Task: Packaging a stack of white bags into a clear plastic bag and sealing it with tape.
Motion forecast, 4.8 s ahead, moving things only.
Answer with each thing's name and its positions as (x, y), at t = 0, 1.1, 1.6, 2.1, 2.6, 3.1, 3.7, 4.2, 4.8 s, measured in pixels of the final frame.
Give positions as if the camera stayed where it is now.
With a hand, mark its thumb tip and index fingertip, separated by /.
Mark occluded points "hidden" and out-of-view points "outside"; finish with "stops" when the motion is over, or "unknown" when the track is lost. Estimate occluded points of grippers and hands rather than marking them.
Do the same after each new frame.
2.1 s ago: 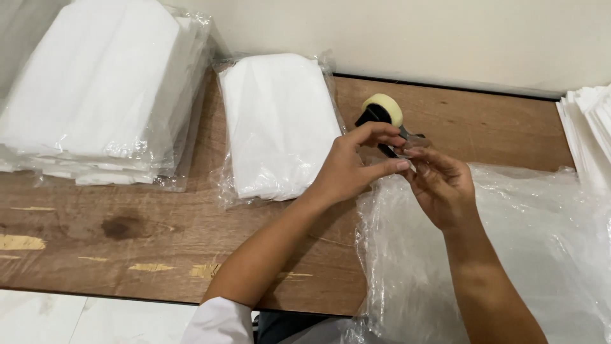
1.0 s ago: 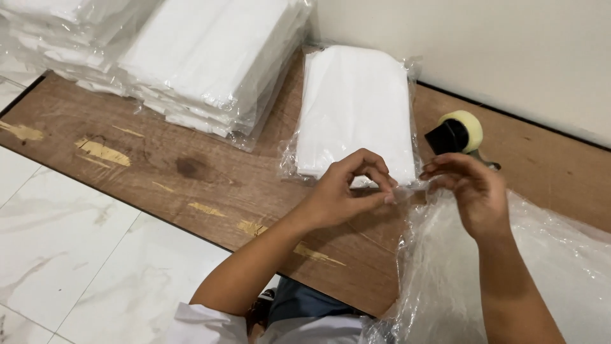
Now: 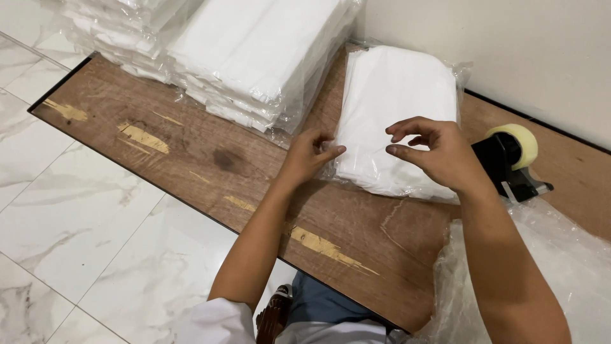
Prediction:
strip of clear tape: (385, 145) (346, 145) (346, 144) (345, 145) (349, 142) hidden hidden hidden hidden
left hand: (344, 150)/(330, 139) (346, 148)/(331, 141) (342, 148)/(332, 144) (342, 148)/(331, 146) (343, 149)/(330, 147) (348, 144)/(342, 141) (410, 186)/(410, 156) (411, 192)/(409, 161) (423, 99)/(426, 84)
right hand: (390, 155)/(394, 145) (354, 147)/(355, 120) (354, 146)/(360, 116) (352, 146)/(364, 114) (361, 135)/(374, 107) (459, 132)/(459, 123) (426, 159)/(432, 136) (426, 166)/(430, 143) (448, 95)/(449, 83)

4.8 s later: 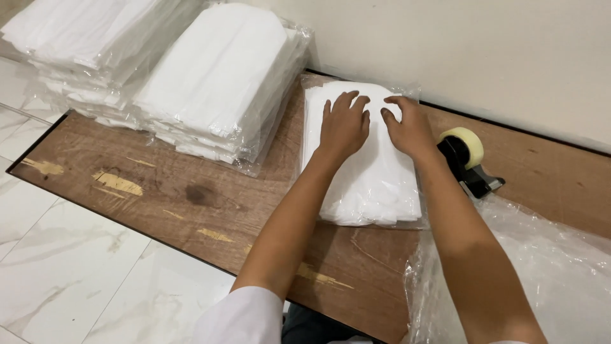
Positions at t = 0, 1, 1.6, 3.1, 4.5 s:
stack of white bags in clear plastic: (363, 155) (363, 155) (363, 155) (357, 140) (357, 139)
left hand: (365, 115)/(367, 102) (338, 90)/(328, 82) (333, 91)/(325, 83) (320, 90)/(314, 85) (321, 91)/(310, 88)
right hand: (385, 109)/(387, 99) (375, 89)/(390, 83) (386, 93)/(393, 84) (400, 98)/(400, 96) (401, 100)/(400, 96)

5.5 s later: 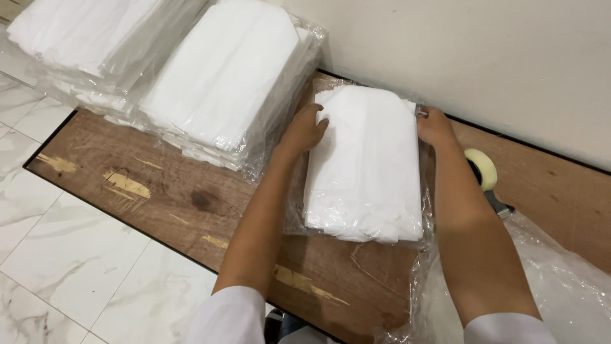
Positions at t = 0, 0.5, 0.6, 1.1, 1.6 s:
stack of white bags in clear plastic: (366, 162) (365, 165) (365, 171) (364, 184) (335, 159)
left hand: (325, 119)/(320, 107) (303, 190)/(292, 175) (309, 191)/(294, 173) (260, 195)/(279, 191) (249, 249)/(229, 207)
right hand: (423, 113)/(424, 108) (406, 165)/(431, 151) (405, 163)/(437, 154) (414, 176)/(407, 172) (386, 184)/(393, 170)

